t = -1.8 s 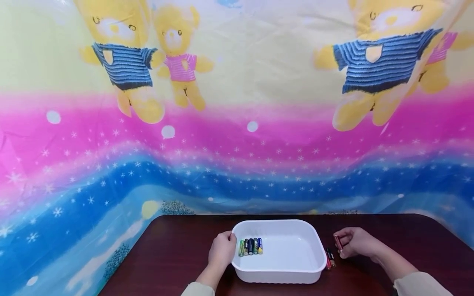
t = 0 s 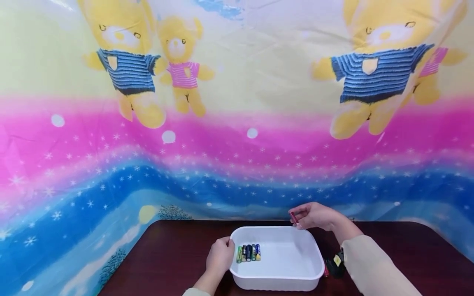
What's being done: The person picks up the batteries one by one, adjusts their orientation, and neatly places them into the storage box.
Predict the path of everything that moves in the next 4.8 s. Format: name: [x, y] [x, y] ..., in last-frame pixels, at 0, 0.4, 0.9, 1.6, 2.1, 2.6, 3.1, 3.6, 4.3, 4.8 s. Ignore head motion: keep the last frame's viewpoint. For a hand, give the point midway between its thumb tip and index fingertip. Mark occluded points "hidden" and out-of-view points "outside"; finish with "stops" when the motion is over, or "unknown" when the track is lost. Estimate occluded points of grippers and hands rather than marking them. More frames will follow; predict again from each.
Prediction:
dark red battery with silver end: [293, 219] [280, 224] [278, 231] [269, 247] [263, 251] stops
right hand: [295, 221] [282, 226] [280, 232] [270, 250] [264, 255] [264, 254] [266, 254] [279, 232] [333, 258] [332, 267]

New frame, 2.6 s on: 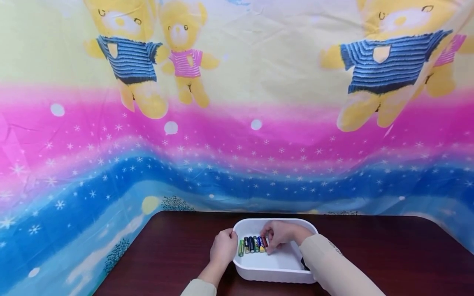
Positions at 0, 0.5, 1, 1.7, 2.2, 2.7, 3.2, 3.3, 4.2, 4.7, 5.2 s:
black and gold battery: [331, 259] [331, 259] [331, 259] [331, 259] [331, 259] [331, 255] [333, 254] [333, 251] [332, 238] [332, 235] [332, 231]
right hand: [266, 246] [268, 245] [281, 224] [335, 250] [333, 260] [334, 261] [336, 260] [336, 257] [334, 241] [334, 239] [335, 235]

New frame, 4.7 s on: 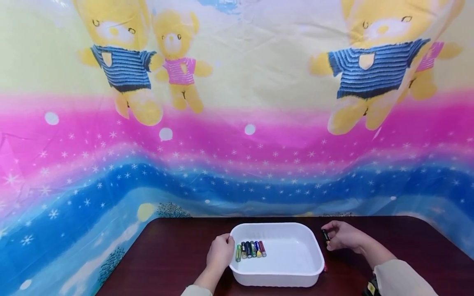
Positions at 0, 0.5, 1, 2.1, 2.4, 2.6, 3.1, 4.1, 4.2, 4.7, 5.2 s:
black and gold battery: [327, 237] [326, 232] [326, 226] [319, 219] [314, 217] [307, 214] [289, 216] [273, 230] [273, 233] [269, 246] [268, 247]
right hand: [329, 241] [330, 236] [330, 230] [322, 224] [316, 221] [309, 218] [292, 218] [276, 232] [276, 235] [271, 248] [268, 250]

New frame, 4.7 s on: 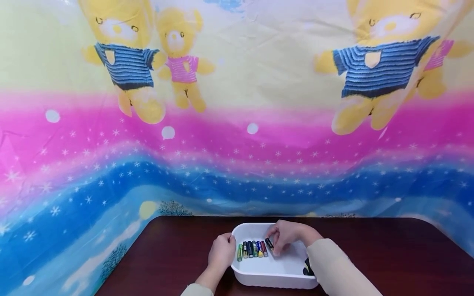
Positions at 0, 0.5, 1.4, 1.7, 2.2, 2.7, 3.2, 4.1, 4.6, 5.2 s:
right hand: [273, 248] [269, 250] [270, 245] [273, 235] [304, 223] [327, 245] [329, 259] [327, 269] [327, 269] [328, 265]

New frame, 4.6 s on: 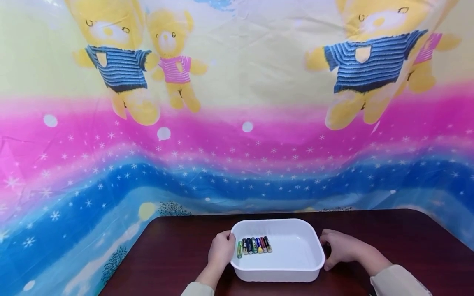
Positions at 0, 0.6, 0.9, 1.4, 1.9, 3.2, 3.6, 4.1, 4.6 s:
bright red battery: [324, 260] [324, 253] [325, 249] [325, 236] [324, 229] [314, 219] [312, 217] stops
right hand: [326, 262] [327, 258] [327, 254] [329, 241] [326, 233] [316, 222] [314, 220] stops

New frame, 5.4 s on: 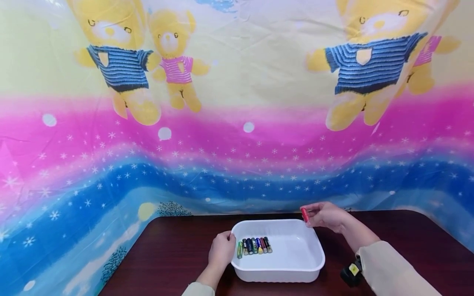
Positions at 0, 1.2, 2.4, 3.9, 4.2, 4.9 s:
bright red battery: [305, 215] [291, 210] [276, 210] [277, 222] [275, 223] [275, 237]
right hand: [306, 218] [292, 212] [278, 212] [277, 223] [276, 226] [277, 239]

